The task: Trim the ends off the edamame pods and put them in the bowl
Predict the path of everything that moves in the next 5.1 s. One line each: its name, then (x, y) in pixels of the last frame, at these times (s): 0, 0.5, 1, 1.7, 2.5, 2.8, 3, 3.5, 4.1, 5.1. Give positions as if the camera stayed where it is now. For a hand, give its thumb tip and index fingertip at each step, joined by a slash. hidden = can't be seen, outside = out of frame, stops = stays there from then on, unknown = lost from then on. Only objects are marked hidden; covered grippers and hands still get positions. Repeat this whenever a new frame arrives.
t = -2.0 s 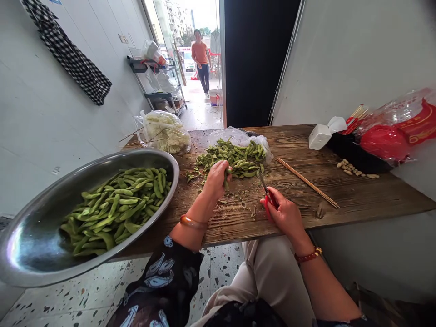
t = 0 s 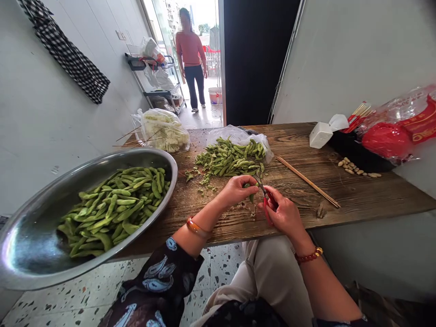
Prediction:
green edamame pod: (251, 186) (252, 185) (243, 175) (251, 176) (252, 175) (252, 173) (253, 178) (255, 180) (250, 182) hidden
left hand: (263, 189)/(258, 190) (260, 189)/(257, 190) (251, 178)/(247, 177) (251, 175)/(245, 175) (251, 175)/(245, 175) (249, 174)/(244, 174) (254, 178)/(250, 178) (255, 179)/(250, 180) (251, 174)/(246, 181) (221, 185)/(219, 188)

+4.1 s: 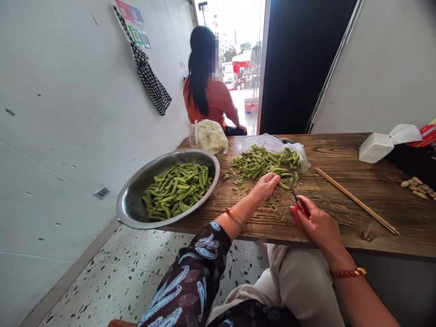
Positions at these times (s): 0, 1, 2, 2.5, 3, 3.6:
green edamame pod: hidden hidden (285, 176) (284, 175) (290, 187) (285, 184)
left hand: (284, 176)/(278, 183) (255, 183)/(252, 186) (288, 177)/(287, 178) (290, 181)/(281, 179) (298, 192)/(291, 192) (290, 189)/(287, 191)

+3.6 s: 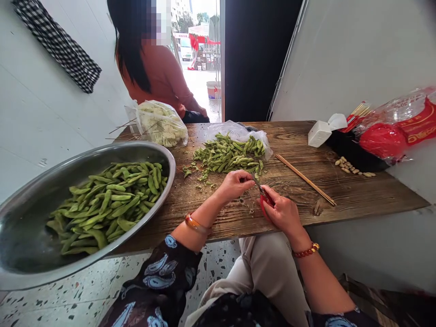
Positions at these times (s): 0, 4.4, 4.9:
left hand: (256, 183)/(253, 186) (250, 150)/(247, 150) (237, 129)/(237, 119)

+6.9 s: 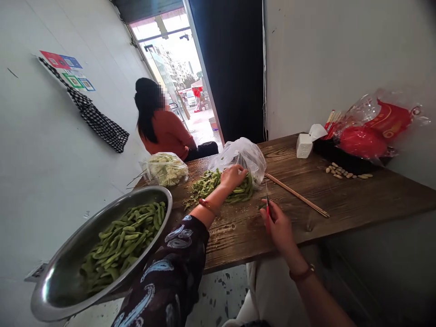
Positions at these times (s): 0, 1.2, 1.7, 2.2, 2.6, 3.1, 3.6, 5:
red-handled scissors: (268, 206) hidden hidden (242, 223) (240, 221) (239, 220) (237, 222) (244, 222)
green edamame pod: hidden (217, 196) (220, 201) (217, 202) (217, 202) (221, 204) (217, 204) (228, 217)
left hand: (247, 171)/(243, 168) (221, 200)/(219, 191) (214, 199)/(220, 199) (214, 202)/(220, 201) (216, 202)/(222, 202) (221, 205)/(226, 205) (215, 197)/(220, 203) (230, 213)/(235, 218)

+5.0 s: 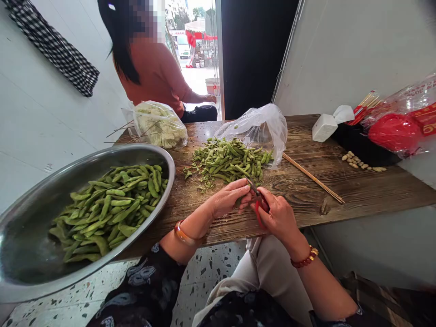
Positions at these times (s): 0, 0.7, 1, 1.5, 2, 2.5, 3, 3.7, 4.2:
red-handled scissors: (258, 198) (268, 195) (267, 196) (264, 196) (263, 199) (263, 198) (263, 196) (266, 197) (263, 198)
green edamame pod: hidden hidden (235, 176) (243, 174) (251, 186) (250, 186) (232, 170) (251, 181) (246, 177)
left hand: (253, 187)/(253, 194) (242, 179)/(246, 170) (240, 177)/(238, 176) (247, 177)/(249, 178) (258, 192)/(256, 195) (257, 192)/(255, 194) (240, 172)/(238, 174) (249, 181)/(249, 183) (243, 173)/(240, 177)
right hand: (253, 205)/(255, 190) (261, 198)/(262, 188) (261, 198)/(262, 187) (258, 199)/(261, 188) stops

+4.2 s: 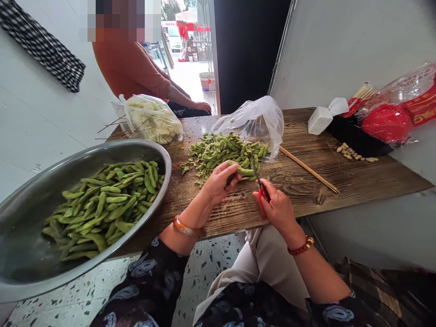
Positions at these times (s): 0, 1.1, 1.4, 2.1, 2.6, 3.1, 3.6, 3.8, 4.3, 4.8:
green edamame pods: hidden (229, 168) (231, 165) (246, 174) (238, 176) (226, 166) (238, 172) (238, 171) (241, 172) (234, 169)
left hand: (240, 166)/(238, 170) (231, 172)/(229, 174) (241, 171)/(232, 172) (250, 180)/(242, 180) (254, 182)/(248, 182) (237, 166)/(234, 167) (248, 175)/(244, 177) (247, 174)/(244, 177) (254, 179)/(248, 181) (246, 172)/(241, 174)

